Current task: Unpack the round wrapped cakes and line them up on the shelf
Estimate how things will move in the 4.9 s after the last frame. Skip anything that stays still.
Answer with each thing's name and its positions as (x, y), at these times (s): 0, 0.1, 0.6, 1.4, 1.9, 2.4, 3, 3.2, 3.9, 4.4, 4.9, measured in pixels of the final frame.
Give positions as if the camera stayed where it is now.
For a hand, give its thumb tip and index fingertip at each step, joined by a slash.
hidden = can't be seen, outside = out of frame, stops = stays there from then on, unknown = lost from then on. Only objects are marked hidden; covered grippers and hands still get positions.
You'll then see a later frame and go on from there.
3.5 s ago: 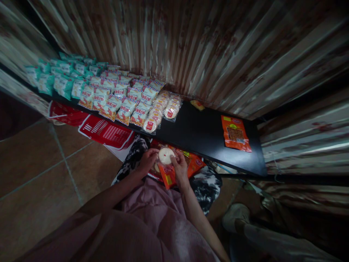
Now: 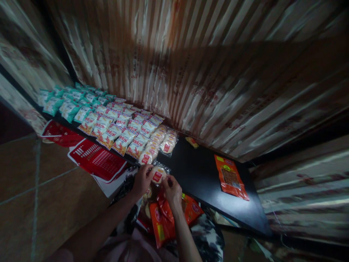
round wrapped cake with red label: (158, 175) (161, 171) (164, 166) (167, 156) (167, 154) stops
left hand: (152, 171)/(153, 168) (153, 170)/(155, 166) (156, 173)/(159, 162) (162, 171)/(167, 161) (163, 171)/(167, 161) (164, 166)/(168, 158) (164, 166)/(166, 156) (164, 166)/(166, 156) (163, 169)/(166, 163) (160, 174)/(157, 160) (157, 175)/(158, 164)
right hand: (165, 177)/(164, 176) (167, 174)/(166, 173) (169, 167)/(168, 168) (171, 158)/(171, 159) (171, 156)/(171, 156) (170, 154)/(170, 155) (170, 154)/(170, 154) (169, 155)/(171, 154) (168, 156)/(171, 156) (168, 156)/(171, 155) (171, 158)/(175, 155)

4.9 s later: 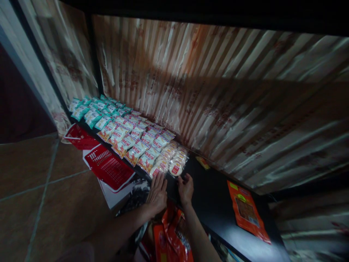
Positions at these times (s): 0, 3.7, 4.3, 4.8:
left hand: (165, 193)/(167, 181) (162, 206)/(161, 210) (159, 209)/(160, 215) (159, 202)/(159, 207)

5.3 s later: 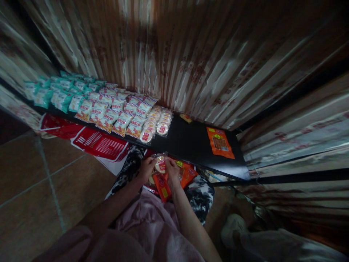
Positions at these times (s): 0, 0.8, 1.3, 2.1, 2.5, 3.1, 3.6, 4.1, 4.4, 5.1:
round wrapped cake with red label: (161, 165) (153, 166) (152, 164) (158, 163) (159, 165) (158, 168) (161, 168) (162, 168) (162, 166) (159, 157)
right hand: (165, 158)/(165, 158) (157, 165)/(157, 162) (157, 167)/(155, 164) (166, 161)/(163, 162) (166, 162)/(164, 162) (164, 166)/(164, 164) (166, 164)/(160, 165) (167, 164)/(163, 165) (168, 164)/(164, 166) (164, 158)/(162, 157)

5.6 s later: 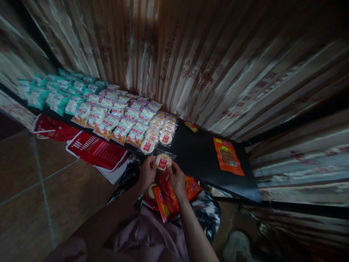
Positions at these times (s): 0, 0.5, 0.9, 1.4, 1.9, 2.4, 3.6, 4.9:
round wrapped cake with red label: (164, 162) (165, 155) (165, 152) (165, 148) (165, 146) (165, 146) (164, 144) (164, 142)
left hand: (154, 164)/(157, 159) (157, 160)/(161, 154) (160, 161)/(163, 154) (161, 162)/(166, 154) (161, 161)/(167, 154) (162, 162)/(166, 154) (163, 160)/(168, 152) (164, 161)/(168, 150)
right hand: (169, 165)/(168, 161) (170, 158)/(170, 154) (170, 154)/(170, 152) (170, 151)/(170, 149) (170, 149)/(169, 148) (170, 148)/(169, 148) (173, 147)/(171, 146) (169, 141)/(170, 135)

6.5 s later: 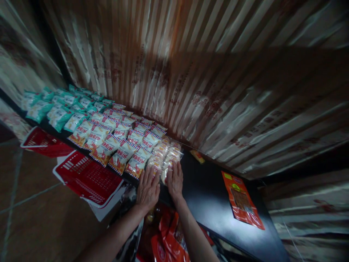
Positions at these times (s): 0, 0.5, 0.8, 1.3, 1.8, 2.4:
left hand: (158, 184)/(159, 170) (158, 184)/(160, 171) (158, 184)/(160, 171) (157, 184)/(160, 172) (157, 189)/(159, 176) (155, 225)/(162, 213)
right hand: (171, 170)/(173, 162) (166, 168)/(168, 160) (167, 168)/(169, 160) (167, 167)/(168, 159) (171, 179)/(174, 170) (164, 214)/(163, 198)

